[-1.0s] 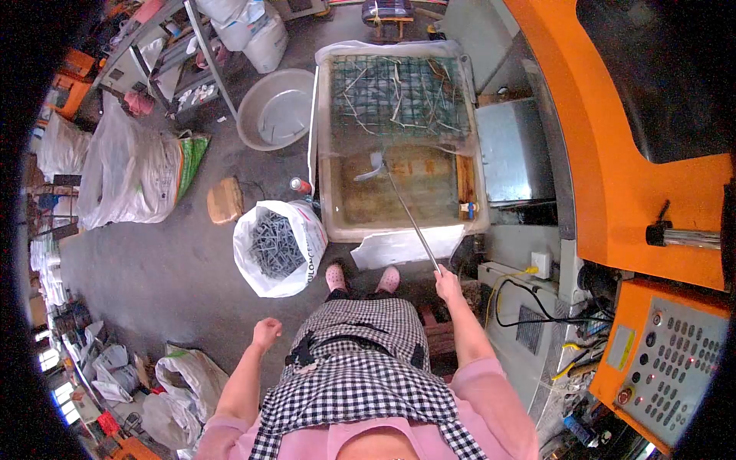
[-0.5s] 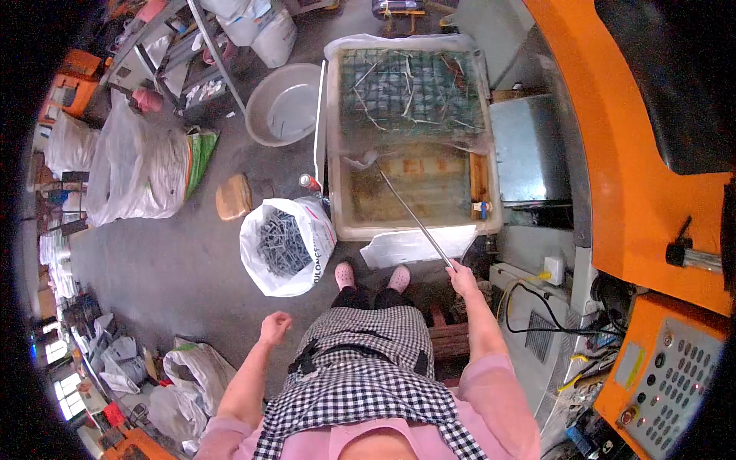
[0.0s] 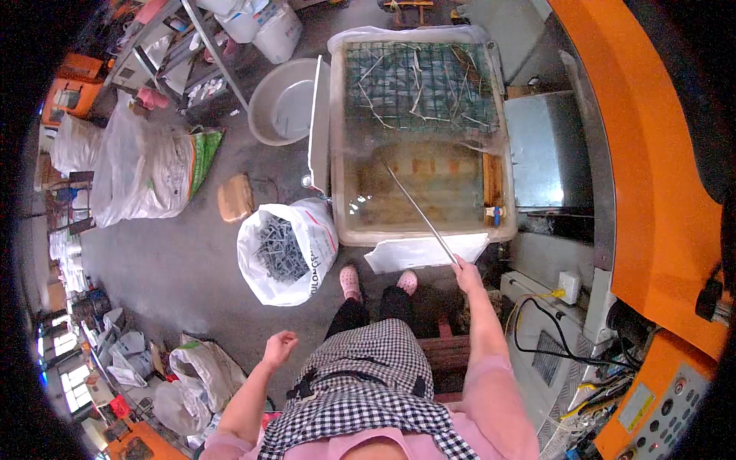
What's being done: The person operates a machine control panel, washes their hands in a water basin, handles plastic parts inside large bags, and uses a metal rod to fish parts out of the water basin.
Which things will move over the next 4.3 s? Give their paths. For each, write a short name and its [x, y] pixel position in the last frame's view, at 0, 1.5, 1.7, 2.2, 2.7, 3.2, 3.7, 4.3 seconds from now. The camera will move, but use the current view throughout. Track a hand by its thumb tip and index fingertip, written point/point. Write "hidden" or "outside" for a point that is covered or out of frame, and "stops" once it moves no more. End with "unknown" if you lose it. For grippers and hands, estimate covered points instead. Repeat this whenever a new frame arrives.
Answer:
long metal rod: [423, 216] [415, 184] [432, 180] [429, 202] [416, 191] [435, 194] [442, 198] [433, 177]
left hand: [295, 341]/[293, 337] [304, 328]/[300, 323] [305, 326]/[301, 322] [301, 329]/[298, 326] [301, 325]/[299, 322] [304, 325]/[301, 321] [309, 322]/[306, 318] [312, 322]/[311, 317]
right hand: [454, 265]/[457, 256] [435, 232]/[439, 226] [442, 222]/[447, 216] [455, 259]/[459, 250] [439, 240]/[442, 233] [457, 250]/[460, 242] [454, 256]/[458, 250] [440, 217]/[443, 213]

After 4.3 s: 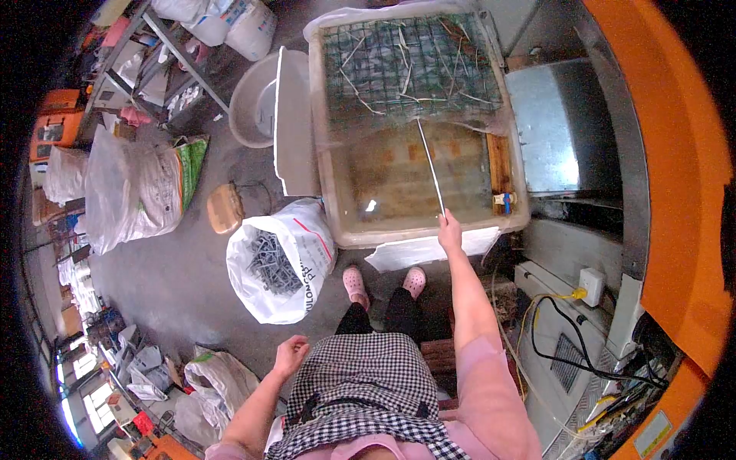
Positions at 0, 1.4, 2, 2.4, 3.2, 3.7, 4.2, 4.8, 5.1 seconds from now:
long metal rod: [431, 169] [404, 285] [404, 268] [406, 229] [402, 172] [402, 189] [396, 250] [379, 251] [379, 260]
left hand: [306, 347]/[305, 341] [263, 376]/[265, 377] [257, 373]/[259, 373] [272, 377]/[273, 375] [283, 381]/[281, 375] [279, 376]/[278, 370] [273, 370]/[274, 369] [268, 378]/[270, 379] [266, 372]/[267, 370]
right hand: [442, 216]/[446, 211] [426, 316]/[429, 305] [428, 321]/[437, 310] [441, 299]/[445, 282] [421, 221]/[426, 211] [426, 245]/[432, 232] [427, 305]/[431, 295] [408, 312]/[414, 302] [404, 310]/[410, 302]

